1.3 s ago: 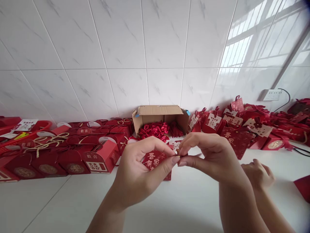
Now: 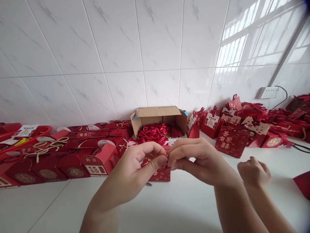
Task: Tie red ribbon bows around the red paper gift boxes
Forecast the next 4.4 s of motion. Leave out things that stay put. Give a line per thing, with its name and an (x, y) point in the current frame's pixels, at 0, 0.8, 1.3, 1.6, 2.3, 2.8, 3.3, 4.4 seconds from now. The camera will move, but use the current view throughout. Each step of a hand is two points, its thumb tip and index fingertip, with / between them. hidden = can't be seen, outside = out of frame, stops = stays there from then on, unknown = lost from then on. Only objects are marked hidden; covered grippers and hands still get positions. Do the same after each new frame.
red floral gift box with gold characters: (159, 168) (157, 164) (165, 152) (165, 159) (166, 154) (166, 142) (165, 142) (156, 169)
short red handle strap: (168, 162) (179, 152) (172, 144) (168, 141) (171, 140) (183, 156) (174, 142) (136, 140)
left hand: (167, 157)/(168, 165) (155, 152)/(154, 144) (153, 129)/(151, 129) (158, 135)/(157, 139) (163, 145)/(165, 144) (177, 144)/(158, 123) (173, 145)/(155, 124) (131, 128)/(120, 127)
right hand: (171, 163)/(170, 172) (183, 152)/(182, 157) (171, 147)/(172, 146) (167, 146)/(168, 144) (172, 140)/(176, 136) (170, 132)/(176, 135) (167, 134)/(174, 137) (161, 154)/(161, 154)

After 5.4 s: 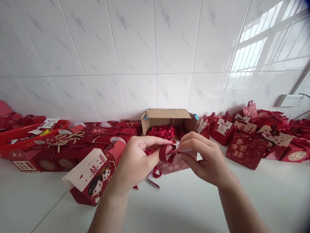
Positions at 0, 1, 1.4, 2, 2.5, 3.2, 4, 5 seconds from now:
red floral gift box with gold characters: (175, 162) (182, 154) (184, 150) (181, 153) (173, 154) (225, 141) (215, 137) (215, 137)
short red handle strap: (166, 153) (175, 157) (175, 151) (170, 145) (169, 132) hidden hidden hidden
left hand: (171, 147)/(174, 144) (170, 154)/(184, 148) (171, 157)/(185, 143) (173, 145)/(173, 132) (170, 134)/(157, 115) (136, 126)/(121, 110) (156, 147)/(154, 147) (145, 126)/(140, 122)
right hand: (182, 153)/(180, 154) (189, 147)/(187, 150) (193, 144)/(191, 151) (186, 143)/(181, 141) (180, 148)/(179, 138) (228, 134)/(240, 130) (173, 144)/(173, 142) unknown

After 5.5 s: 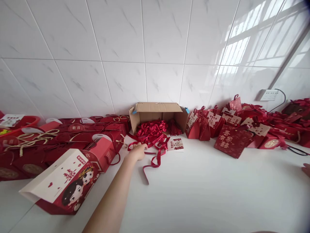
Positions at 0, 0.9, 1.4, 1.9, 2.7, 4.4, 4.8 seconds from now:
gift box with cartoon couple and cream flap: (63, 183) (63, 183) (63, 183) (63, 183) (63, 183) hidden (159, 179)
short red handle strap: (150, 153) (156, 126) (162, 143) (183, 185) (205, 196) (163, 190) (169, 160)
left hand: (147, 152)/(146, 148) (146, 131)/(144, 133) (153, 144)/(152, 142) (163, 154)/(169, 157) (169, 154)/(176, 152) unknown

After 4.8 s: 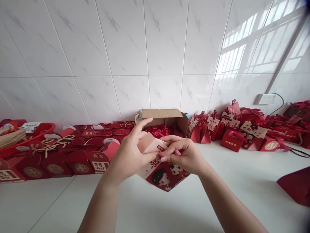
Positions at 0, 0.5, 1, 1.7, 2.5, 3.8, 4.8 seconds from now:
gift box with cartoon couple and cream flap: (162, 165) (171, 150) (167, 153) (176, 156) (183, 151) (179, 158) (177, 158)
short red handle strap: (170, 154) (173, 159) (174, 158) (176, 159) (166, 139) (163, 155) (171, 171)
left hand: (159, 150)/(151, 120) (160, 137)/(155, 121) (159, 130)/(161, 135) (171, 144)/(176, 145) (155, 141)/(154, 144) (165, 151)/(174, 150) (175, 165)/(176, 146)
right hand: (162, 161)/(161, 156) (180, 141)/(183, 137) (180, 143)/(185, 140) (177, 148)/(178, 145) (183, 144)/(192, 140) (177, 160)/(188, 158) (179, 160)/(192, 166)

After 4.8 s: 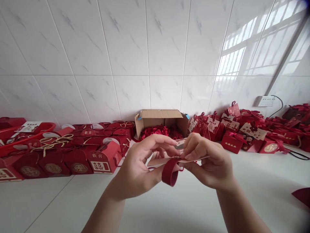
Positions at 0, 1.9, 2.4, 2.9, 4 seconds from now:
gift box with cartoon couple and cream flap: (177, 159) (223, 144) stops
short red handle strap: (170, 172) (227, 130) (227, 130) hidden hidden
red gift box with rope handles: (105, 157) (105, 157) (112, 157) (119, 162) (154, 177)
long red satin ribbon: hidden hidden hidden (181, 133) (186, 159)
left hand: (175, 166)/(177, 146) (133, 128)/(128, 119) (118, 142)/(108, 141) (127, 154)/(125, 152) (171, 139)/(172, 156)
right hand: (179, 161)/(192, 167) (274, 118)/(275, 112) unknown

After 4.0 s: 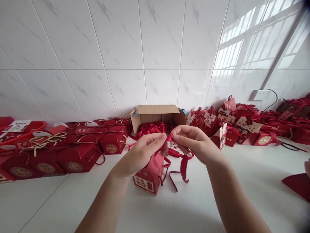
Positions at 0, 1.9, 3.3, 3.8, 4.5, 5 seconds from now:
red gift box with rope handles: (149, 173) (154, 166) stops
long red satin ribbon: (181, 154) (215, 167) (185, 170) (180, 173) stops
left hand: (166, 134)/(167, 151) (148, 162)/(152, 158) (156, 151)/(164, 147) (151, 157)/(160, 158) (154, 156)/(162, 158) unknown
right hand: (174, 136)/(172, 140) (193, 130)/(193, 128) (172, 148)/(172, 150) (176, 158)/(180, 161) (176, 157)/(180, 160) (174, 160)/(180, 161)

